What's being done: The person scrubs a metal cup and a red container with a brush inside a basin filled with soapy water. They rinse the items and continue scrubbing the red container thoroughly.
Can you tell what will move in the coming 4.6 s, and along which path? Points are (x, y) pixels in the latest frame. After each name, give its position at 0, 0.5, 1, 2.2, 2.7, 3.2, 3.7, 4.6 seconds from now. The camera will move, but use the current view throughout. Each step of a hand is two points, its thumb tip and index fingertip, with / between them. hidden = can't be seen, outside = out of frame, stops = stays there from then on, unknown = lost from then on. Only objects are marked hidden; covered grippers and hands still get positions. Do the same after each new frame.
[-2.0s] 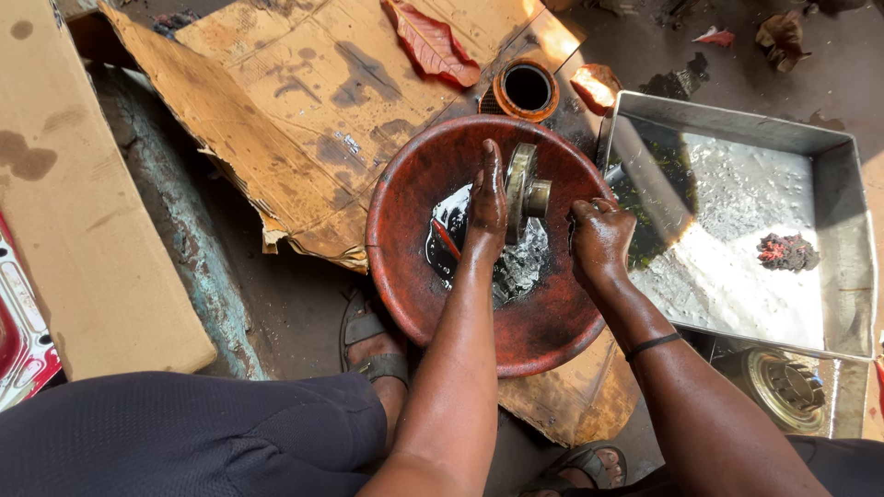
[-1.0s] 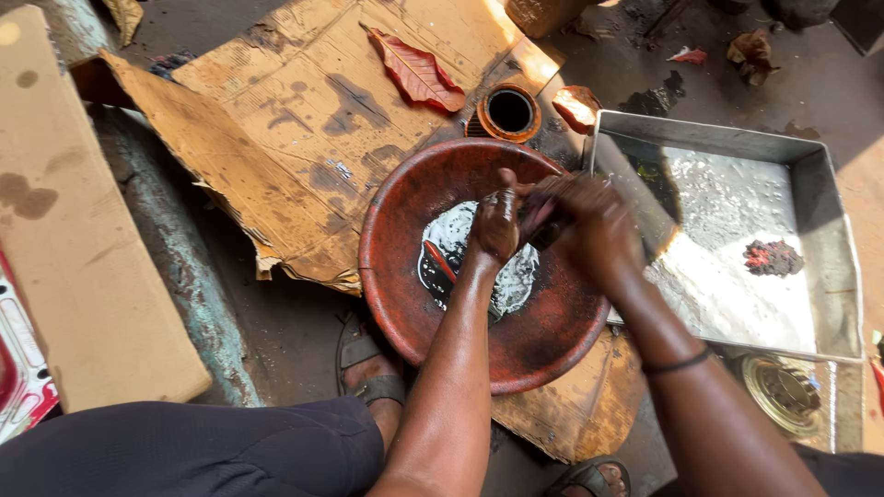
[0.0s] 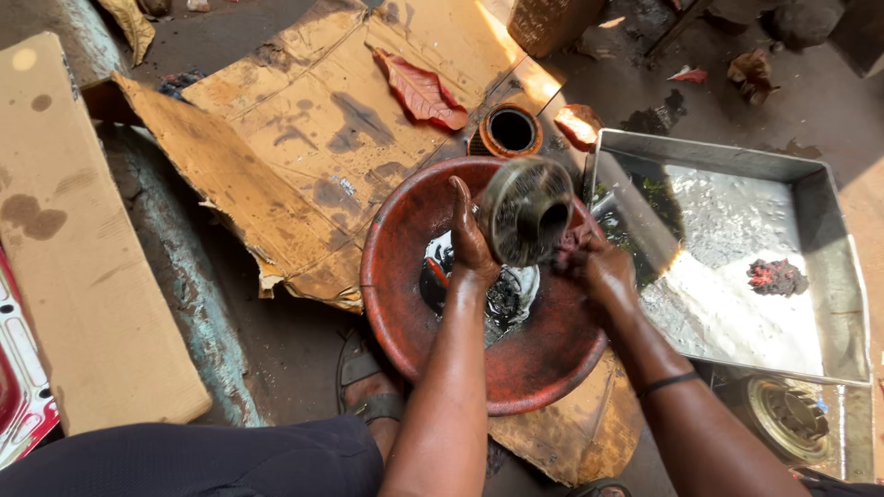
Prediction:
round metal strainer disc: (529, 210) (534, 208) (542, 247) (550, 244) (534, 226) (538, 232) (533, 241) (534, 224)
dark purple scrubbing rag: (570, 251) (525, 203) (562, 199) (590, 212) (527, 267) (573, 232) (586, 227) (566, 256)
left hand: (449, 187)/(499, 174) (502, 183)/(522, 181) (505, 202)/(539, 193) (484, 186)/(553, 202) (458, 191)/(520, 186) (465, 185)/(532, 188) (470, 184)/(525, 197) (483, 177)/(519, 177)
right hand: (573, 256)/(566, 258) (540, 206)/(544, 190) (576, 201)/(575, 200) (583, 203)/(581, 192) (527, 275)/(516, 274) (578, 247)/(580, 230) (617, 213)/(620, 204) (576, 255)/(568, 256)

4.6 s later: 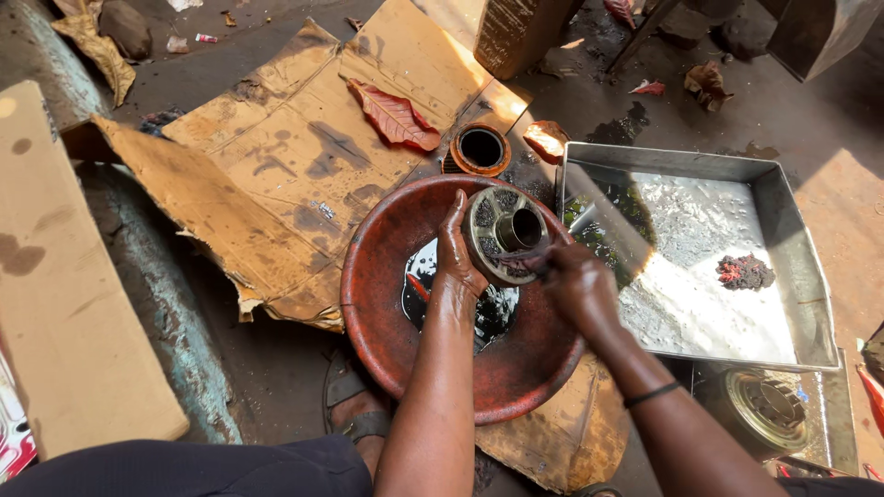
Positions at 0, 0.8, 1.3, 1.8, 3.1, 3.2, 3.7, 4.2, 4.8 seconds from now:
round metal strainer disc: (508, 235) (518, 222) (537, 228) (531, 221) (532, 247) (540, 259) (536, 261) (562, 274) (558, 267)
dark purple scrubbing rag: (541, 264) (546, 228) (603, 219) (515, 223) (555, 221) (558, 221) (757, 166) (595, 227) (592, 228)
left hand: (456, 193)/(492, 192) (504, 192)/(493, 205) (475, 212)/(507, 209) (479, 208)/(505, 211) (511, 207)/(529, 251) (528, 215)/(529, 254) (485, 216)/(527, 235) (529, 223)/(562, 235) (538, 214)/(562, 232)
right hand: (550, 262)/(543, 263) (525, 246)/(557, 209) (579, 225)/(578, 211) (526, 258)/(508, 231) (537, 243)/(534, 243) (559, 222)/(560, 224) (769, 170)/(768, 155) (589, 232)/(582, 218) (586, 230)/(583, 218)

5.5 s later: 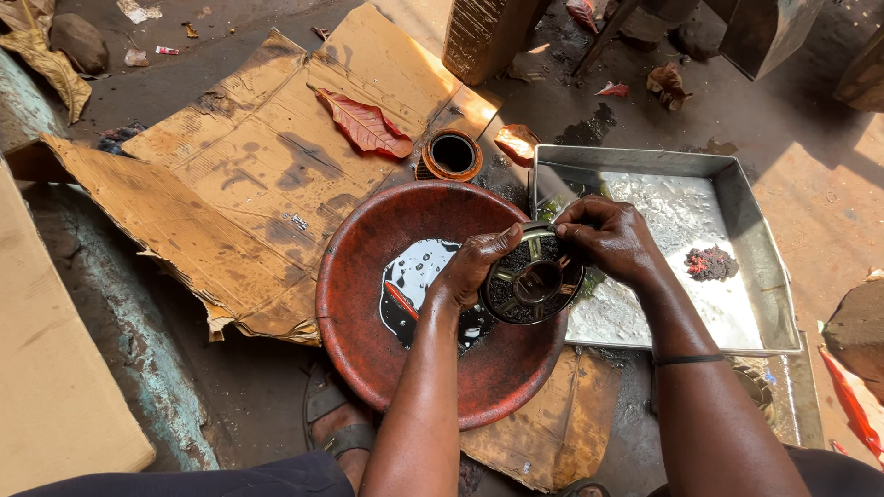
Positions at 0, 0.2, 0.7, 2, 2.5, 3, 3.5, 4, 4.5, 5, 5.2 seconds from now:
round metal strainer disc: (532, 273) (528, 268) (511, 256) (500, 214) (529, 225) (508, 237) (529, 240) (534, 225) (508, 213) (556, 220) (710, 238)
dark purple scrubbing rag: (573, 242) (564, 233) (553, 233) (491, 264) (537, 215) (564, 209) (534, 259) (534, 246) (528, 243) (585, 237) (763, 252)
left hand: (518, 227)/(538, 238) (505, 221)/(532, 228) (481, 214)/(504, 216) (443, 207)/(481, 197) (490, 215)/(519, 232) (488, 213)/(497, 206) (523, 252)/(508, 207) (509, 249)/(517, 214) (477, 200)/(491, 191) (475, 182)/(466, 214) (452, 206)/(451, 206)
right hand: (561, 227)/(562, 225) (554, 223)/(555, 221) (555, 239)/(537, 210) (490, 272)/(486, 272) (532, 239)/(525, 219) (562, 222)/(556, 210) (535, 284)/(520, 254) (552, 233)/(547, 238) (536, 249)/(524, 219) (551, 266)/(572, 225) (729, 283)/(732, 240)

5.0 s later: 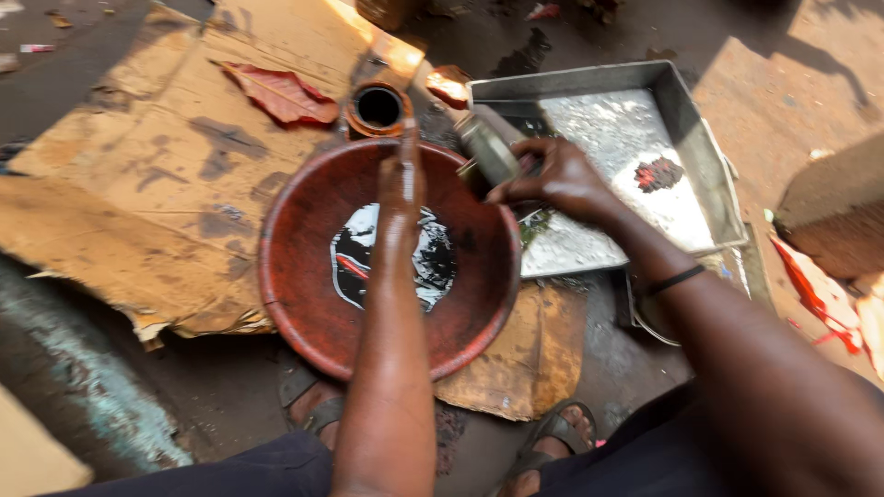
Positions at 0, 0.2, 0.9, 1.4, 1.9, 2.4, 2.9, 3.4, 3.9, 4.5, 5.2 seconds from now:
round metal strainer disc: (490, 156) (641, 144) (755, 307) (750, 307) stops
dark purple scrubbing rag: (526, 168) (697, 150) (765, 330) hidden hidden hidden hidden hidden hidden hidden hidden
red metal container: hidden hidden hidden hidden hidden hidden (491, 130) (367, 191) (378, 204) (390, 202) (405, 192)
left hand: (406, 133)/(408, 169) (386, 162)/(391, 163) (382, 168)/(381, 182) (392, 176)/(394, 192) (385, 180)/(387, 188) (411, 161)/(407, 172) (456, 125)/(434, 106) (356, 177)/(327, 153) (386, 233)/(342, 186) (413, 212)/(356, 173) (418, 211)/(399, 158)
right hand: (497, 205)/(512, 159) (668, 187)/(668, 144) (758, 334)/(757, 313) (778, 340)/(781, 327) (786, 366)/(788, 355) (795, 311)/(795, 298) (500, 229)/(495, 210) (412, 222)/(418, 203) (417, 251)/(413, 243) (426, 247)/(419, 236) (413, 184)/(395, 173)

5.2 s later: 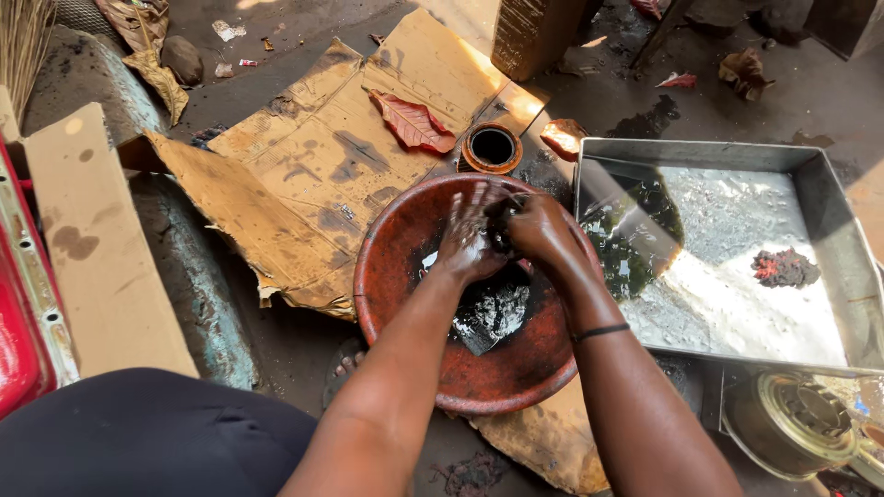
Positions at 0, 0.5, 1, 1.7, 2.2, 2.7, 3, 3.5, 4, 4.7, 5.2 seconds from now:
red metal container: (497, 228) (496, 252) (506, 268) (500, 270) (505, 261) (482, 253) (508, 270) (507, 278) (471, 255) (479, 271) (490, 261)
left hand: (505, 248)/(499, 196) (479, 257)/(447, 212) (511, 251)/(514, 252) (495, 253)/(491, 248) (481, 247)/(475, 269) (466, 218)/(467, 254) (475, 223)/(470, 260) (479, 236)/(472, 268) (455, 223)/(447, 249) (463, 220)/(452, 248) (458, 230)/(450, 241)
right hand: (506, 222)/(492, 209) (507, 232)/(494, 209) (519, 286)/(527, 261) (502, 285)/(504, 261) (495, 284)/(493, 263) (489, 266)/(488, 240) (533, 219)/(522, 215) (536, 233)/(527, 228) (474, 249)/(475, 231) (507, 223)/(504, 228) (510, 214)/(509, 204)

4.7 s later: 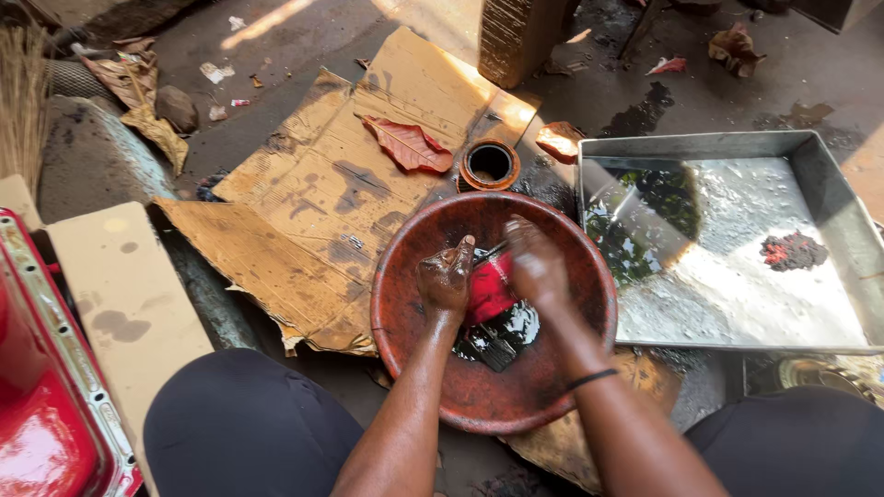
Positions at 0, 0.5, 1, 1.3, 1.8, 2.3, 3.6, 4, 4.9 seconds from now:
red metal container: (490, 286) (500, 274) (502, 275) (484, 286) (480, 276) (478, 270) (487, 286) (506, 276) (489, 284)
left hand: (470, 240)/(462, 267) (465, 247)/(459, 257) (461, 233)/(462, 269) (468, 243)/(468, 256) (471, 242)/(468, 250) (462, 238)/(461, 254) (479, 238)/(477, 263) (464, 223)/(466, 251) (480, 238)/(470, 266)
right hand: (513, 235)/(510, 238) (515, 226)/(513, 214) (534, 228)/(525, 227) (507, 238)/(514, 224) (490, 246)/(500, 219) (488, 258)/(511, 227) (503, 239)/(513, 222) (543, 236)/(522, 245) (505, 241)/(517, 225)

